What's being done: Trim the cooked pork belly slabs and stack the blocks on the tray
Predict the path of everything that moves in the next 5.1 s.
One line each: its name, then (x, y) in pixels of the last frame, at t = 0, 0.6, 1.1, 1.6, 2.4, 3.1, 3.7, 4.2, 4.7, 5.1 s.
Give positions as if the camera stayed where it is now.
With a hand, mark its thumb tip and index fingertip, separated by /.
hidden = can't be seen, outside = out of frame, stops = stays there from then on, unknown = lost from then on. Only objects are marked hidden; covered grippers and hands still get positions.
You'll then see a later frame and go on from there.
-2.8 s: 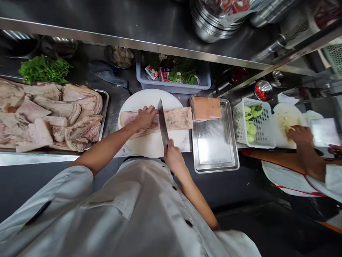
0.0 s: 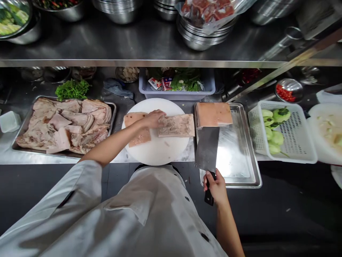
steel cleaver with black handle: (207, 151) (199, 152) (201, 130) (213, 139) (204, 139) (208, 140) (206, 137) (205, 141) (199, 143) (193, 140)
rectangular pork belly slab: (176, 126) (182, 127) (181, 130) (179, 123) (182, 129) (185, 129) (184, 131) (185, 131) (183, 131) (179, 131)
left hand: (163, 125)/(166, 117) (185, 127)/(182, 119) (176, 120)/(172, 120) (169, 118)/(166, 119) (169, 127)/(169, 119) (177, 134)/(177, 127) (196, 138)/(195, 141) (195, 137)/(192, 142) (193, 137)/(191, 142) (190, 137)/(190, 139)
right hand: (205, 170)/(208, 175) (200, 172)/(200, 174) (204, 148)/(204, 151) (219, 156)/(216, 162) (211, 154)/(211, 159) (214, 157)/(213, 162) (216, 152)/(216, 156) (213, 153)/(214, 158) (204, 155)/(206, 161) (197, 152)/(199, 158)

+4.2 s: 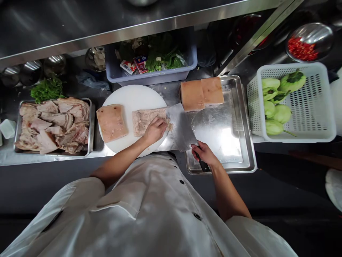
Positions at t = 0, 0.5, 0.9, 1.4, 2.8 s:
steel cleaver with black handle: (182, 128) (176, 131) (168, 129) (156, 134) (132, 129)
left hand: (168, 127)/(167, 132) (166, 127)/(165, 132) (164, 126)/(165, 128) (148, 123)/(149, 119) (131, 127)/(134, 125)
right hand: (189, 142)/(193, 147) (179, 144)/(183, 150) (171, 143)/(176, 148) (158, 145)/(162, 149) (135, 146)/(141, 148)

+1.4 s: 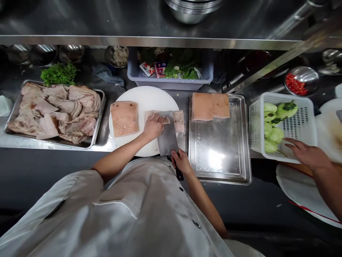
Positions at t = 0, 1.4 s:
steel cleaver with black handle: (168, 135) (147, 126)
left hand: (162, 123)/(162, 120) (145, 124)/(147, 123)
right hand: (169, 146)/(172, 151) (148, 144)/(153, 146)

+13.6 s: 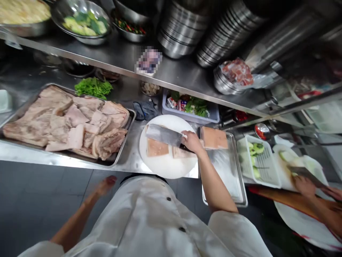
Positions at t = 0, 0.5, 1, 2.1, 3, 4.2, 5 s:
steel cleaver with black handle: (165, 136) (168, 135) (221, 144) (201, 144) (205, 144) (203, 139) (199, 134)
rectangular pork belly slab: (184, 151) (184, 151) (184, 151) (191, 132) (182, 143) stops
square pork belly piece with dark spots: (157, 146) (158, 145) (160, 128) (157, 127) stops
right hand: (182, 137)/(178, 134) (192, 147)/(187, 143) (226, 167)/(227, 169) (205, 165)/(202, 164) (210, 167)/(207, 162) (207, 154)/(204, 152) (204, 152)/(201, 150)

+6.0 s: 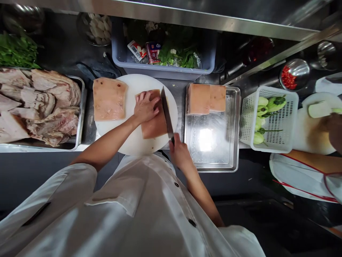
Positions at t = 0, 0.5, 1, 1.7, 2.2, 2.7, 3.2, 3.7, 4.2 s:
steel cleaver with black handle: (167, 114) (168, 108) (143, 114) (137, 106) (132, 98) (137, 111) (140, 120) (138, 114) (138, 112)
left hand: (158, 108)/(160, 100) (151, 109)/(154, 101) (137, 118)/(140, 108) (138, 116)/(141, 108) (138, 115)/(142, 108) (139, 116)/(142, 108) (139, 116)/(142, 108) (140, 120)/(142, 109) (143, 134)/(143, 122)
right hand: (171, 144)/(170, 139) (168, 134)/(170, 129) (150, 145)/(151, 141) (141, 136)/(144, 132) (139, 132)/(140, 128) (140, 134)/(142, 132) (143, 145)/(145, 142) (142, 143)/(144, 139) (142, 143)/(145, 139)

